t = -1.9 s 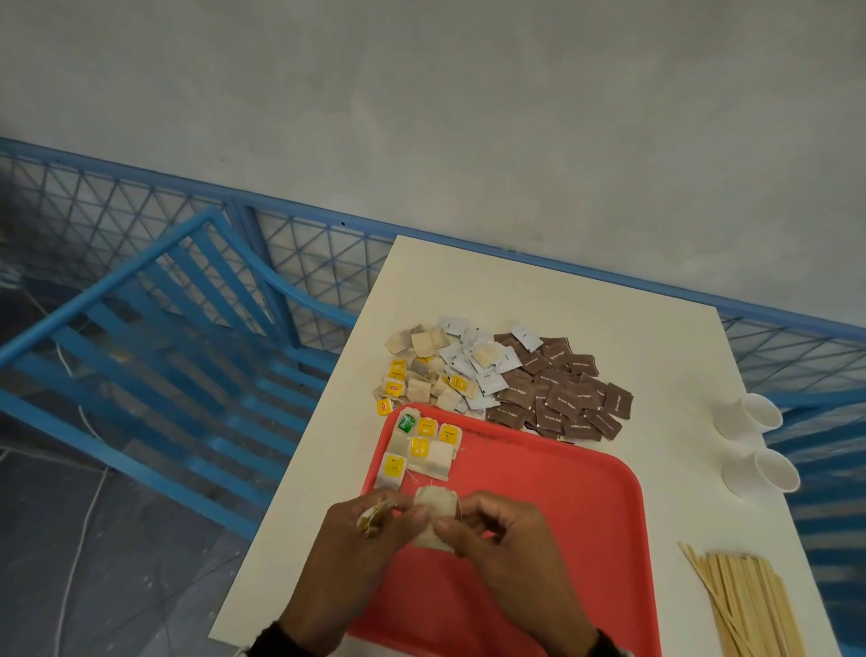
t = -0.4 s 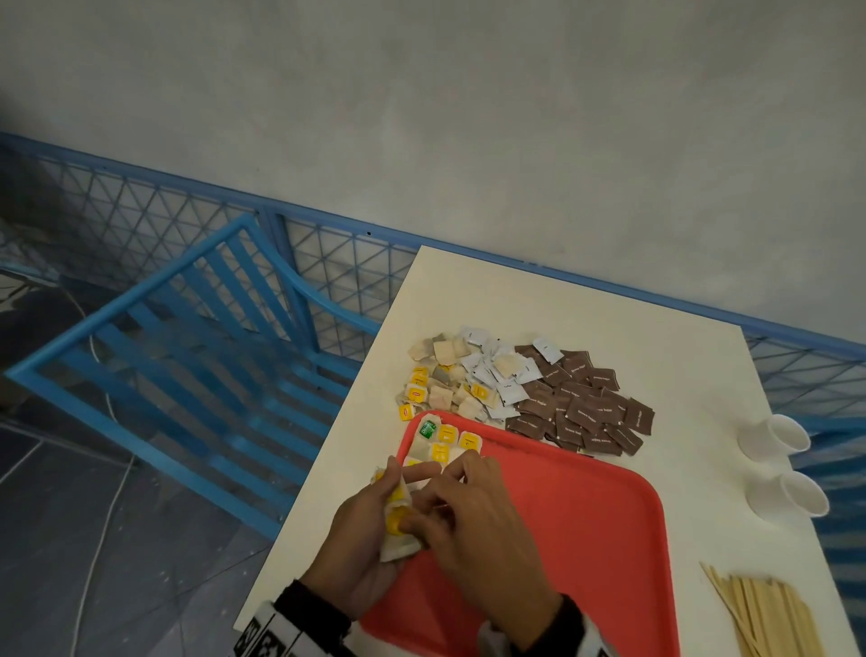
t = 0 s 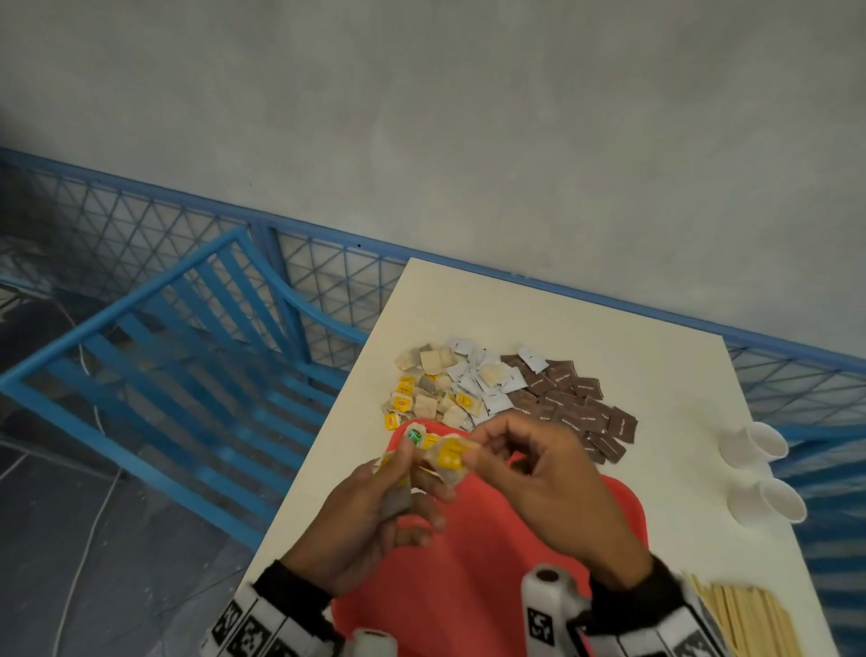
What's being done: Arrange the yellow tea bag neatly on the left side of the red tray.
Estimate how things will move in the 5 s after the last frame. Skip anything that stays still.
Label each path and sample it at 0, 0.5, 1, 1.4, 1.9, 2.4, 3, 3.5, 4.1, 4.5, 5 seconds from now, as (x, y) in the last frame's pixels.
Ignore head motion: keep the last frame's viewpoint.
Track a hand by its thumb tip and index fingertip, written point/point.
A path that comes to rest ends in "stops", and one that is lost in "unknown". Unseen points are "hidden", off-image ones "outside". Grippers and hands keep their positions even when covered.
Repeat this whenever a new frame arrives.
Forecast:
yellow-tagged tea bag: (451, 459) (476, 424) (473, 432) (471, 439) (437, 500) stops
yellow-tagged tea bag: (392, 481) (412, 417) (411, 427) (382, 451) (348, 520) (362, 525) (424, 472) (434, 459) (417, 530) (385, 514) (384, 511)
left hand: (408, 440)/(447, 470) (467, 412)/(470, 426) (466, 428)/(464, 441) (428, 448)/(429, 463) (356, 464)/(390, 514) (354, 450)/(383, 542) (439, 493)/(441, 459) (425, 447)/(427, 447) (359, 476)/(349, 501) (346, 505)/(346, 520) (352, 504)/(347, 525)
right hand: (462, 459)/(465, 458) (493, 433)/(490, 433) (491, 452)/(488, 444) (477, 439)/(477, 445) (439, 502)/(444, 512) (367, 519)/(375, 501) (440, 465)/(442, 467) (446, 466)/(447, 453) (419, 538)/(428, 551) (385, 518)/(390, 535) (375, 523)/(380, 534)

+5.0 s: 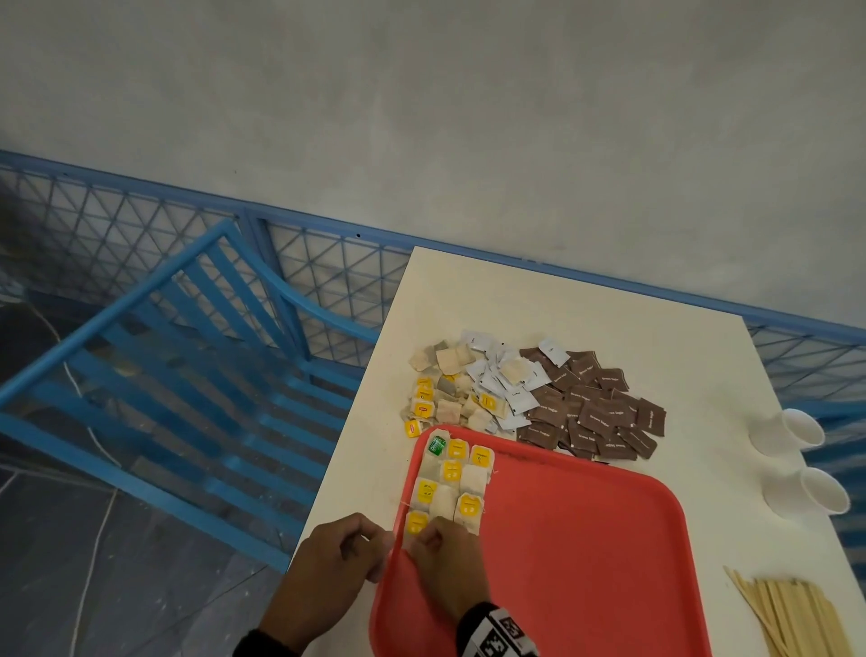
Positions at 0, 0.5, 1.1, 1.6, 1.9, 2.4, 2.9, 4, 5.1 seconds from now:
bunch of yellow-tagged tea bags: hidden hidden (423, 395) (425, 373) (408, 340) (378, 388) (471, 416) (511, 517) (507, 476)
small clump of beige tea bags: hidden hidden hidden hidden hidden (452, 388) (545, 344) (526, 506) hidden
left hand: (389, 533)/(385, 557) (396, 446)/(383, 465) (420, 412)/(420, 377) (429, 370)/(422, 370) (409, 337)/(406, 339) (373, 362)/(373, 366) (469, 385)/(483, 376) (523, 460)/(543, 467) (541, 437)/(541, 426)
right hand: (408, 543)/(415, 555) (508, 442)/(502, 452) (478, 413)/(465, 408) (476, 364)/(465, 361) (461, 392)/(448, 385) (459, 386)/(455, 387) (547, 338)/(546, 333) (532, 515)/(530, 491) (590, 441)/(580, 442)

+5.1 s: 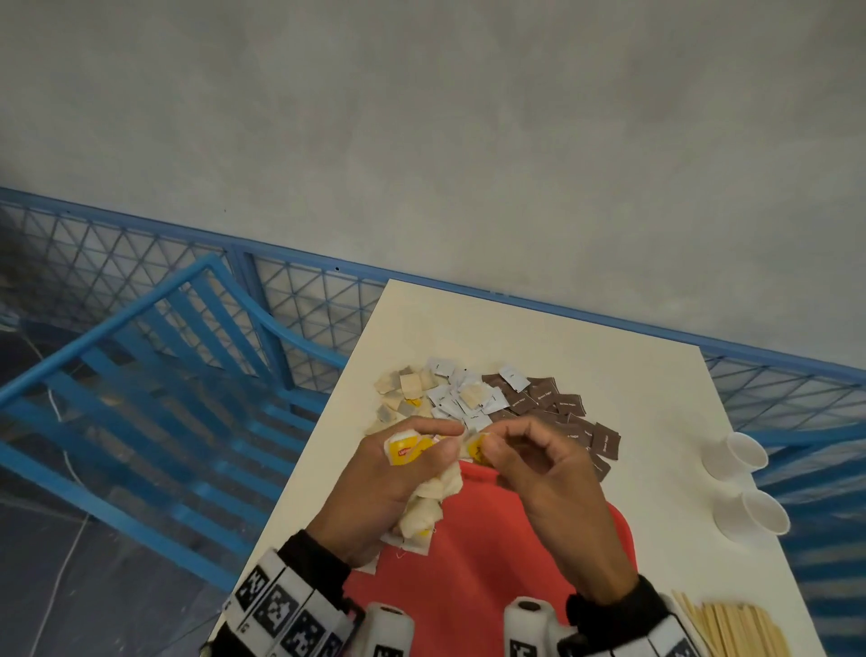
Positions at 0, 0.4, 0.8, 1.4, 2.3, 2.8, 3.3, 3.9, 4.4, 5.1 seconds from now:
bunch of yellow-tagged tea bags: (421, 477) (429, 480) (401, 486) (304, 499) (296, 511) (372, 515) (386, 504) (362, 517) (304, 525) (365, 551)
yellow-tagged tea bag: (476, 447) (471, 456) (444, 447) (428, 505) (372, 551) stops
yellow-tagged tea bag: hidden hidden hidden hidden (320, 496) (398, 484) (459, 464) (423, 479) (414, 567) (411, 565)
left hand: (451, 439)/(458, 432) (467, 456)/(463, 464) (435, 448)/(436, 469) (333, 463)/(341, 474) (300, 434)/(340, 476) (368, 429)/(410, 491) (436, 469)/(437, 452) (403, 479)/(401, 491) (309, 459)/(339, 490) (363, 454)/(420, 525)
right hand: (488, 442)/(483, 443) (474, 441)/(470, 425) (449, 456)/(445, 443) (431, 512)/(434, 519) (377, 499)/(393, 515) (384, 482)/(391, 485) (451, 461)/(445, 456) (413, 490)/(415, 496) (407, 572)/(420, 583) (361, 527)/(371, 500)

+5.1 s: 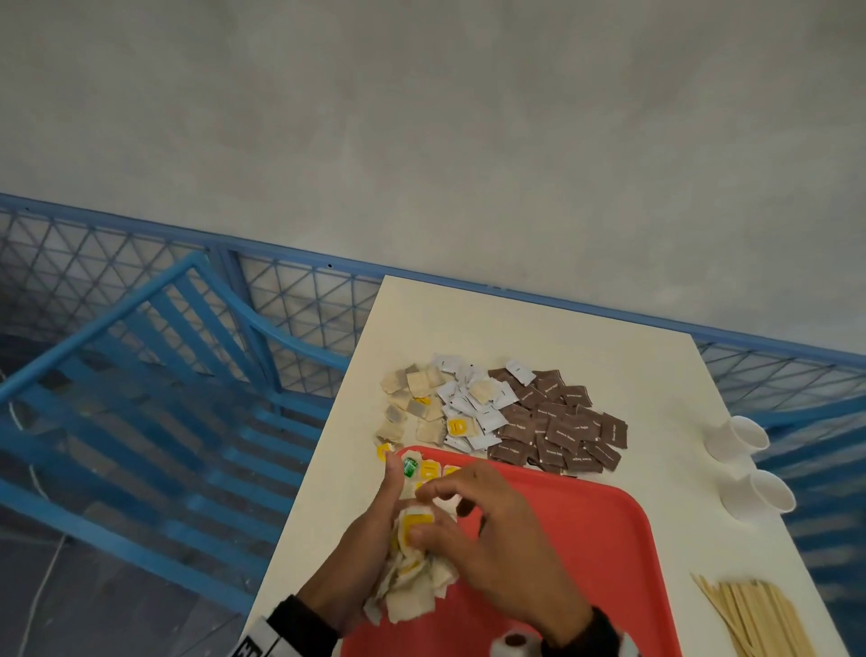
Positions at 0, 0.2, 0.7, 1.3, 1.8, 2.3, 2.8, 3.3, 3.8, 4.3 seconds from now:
bunch of yellow-tagged tea bags: (413, 561) (428, 590) (412, 559) (424, 544) (412, 558) (317, 588) (311, 535) (346, 541) (446, 628) (521, 635)
yellow-tagged tea bag: (417, 528) (441, 534) (472, 489) (473, 497) (468, 505) (423, 580) (379, 586) (383, 594) stops
yellow-tagged tea bag: hidden hidden hidden hidden hidden hidden hidden (346, 515) (464, 530) (560, 574)
left hand: (401, 459)/(459, 529) (453, 495)/(476, 552) (456, 528)/(447, 543) (463, 499)/(452, 504) (461, 520)/(448, 532) (346, 548)/(342, 577) (317, 476)/(339, 505) (325, 456)/(383, 517) (500, 557)/(479, 609) (568, 580)/(553, 579)
right hand: (411, 536)/(415, 507) (438, 527)/(445, 530) (479, 475)/(483, 474) (470, 536)/(487, 543) (473, 499)/(475, 500) (429, 569)/(420, 583) (388, 564)/(391, 561) (391, 514)/(391, 527) (471, 520)/(474, 516) (572, 562)/(569, 543)

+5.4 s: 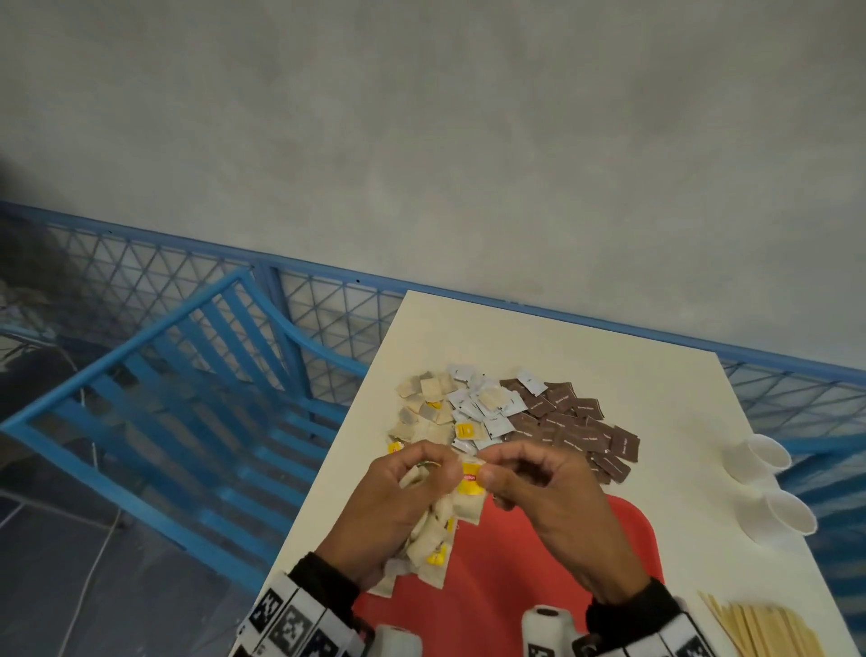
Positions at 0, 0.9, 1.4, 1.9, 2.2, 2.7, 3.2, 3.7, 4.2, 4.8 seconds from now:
bunch of yellow-tagged tea bags: (426, 517) (407, 501) (415, 527) (404, 507) (389, 487) (374, 485) (304, 540) (280, 543) (356, 523) (407, 527)
yellow-tagged tea bag: (468, 490) (435, 479) (441, 475) (450, 466) (468, 443) (428, 452) (426, 560) (403, 582) stops
left hand: (459, 467)/(460, 474) (439, 448)/(448, 426) (425, 434)/(464, 449) (447, 462)/(442, 470) (437, 457)/(437, 432) (421, 455)/(419, 458) (336, 487)/(337, 504) (287, 476)/(315, 503) (358, 432)/(398, 464) (414, 438)/(456, 483)
right hand: (484, 474)/(479, 461) (440, 474)/(445, 482) (444, 477)/(448, 483) (448, 454)/(448, 447) (467, 432)/(471, 432) (426, 448)/(431, 431) (428, 556)/(428, 569) (402, 566)/(413, 556) (361, 495)/(368, 497) (449, 503)/(426, 493)

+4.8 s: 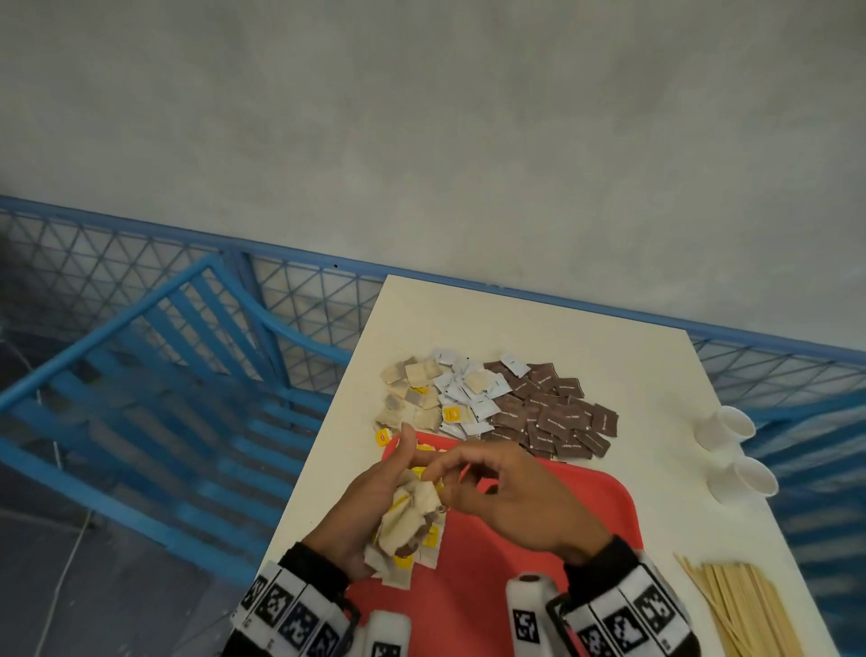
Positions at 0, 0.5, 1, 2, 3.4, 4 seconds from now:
bunch of yellow-tagged tea bags: (407, 515) (414, 512) (439, 460) (394, 473) (368, 507) (439, 491)
yellow-tagged tea bag: (426, 496) (465, 472) (486, 419) (431, 417) (421, 567) (421, 567)
left hand: (411, 426)/(453, 469) (444, 429)/(468, 481) (480, 410)/(484, 399) (437, 425)/(430, 436) (390, 445)/(397, 457) (494, 500)/(481, 452)
right hand: (449, 489)/(425, 481) (477, 441)/(473, 442) (486, 402)/(490, 394) (439, 415)/(441, 388) (380, 499)/(419, 526) (485, 442)/(469, 486)

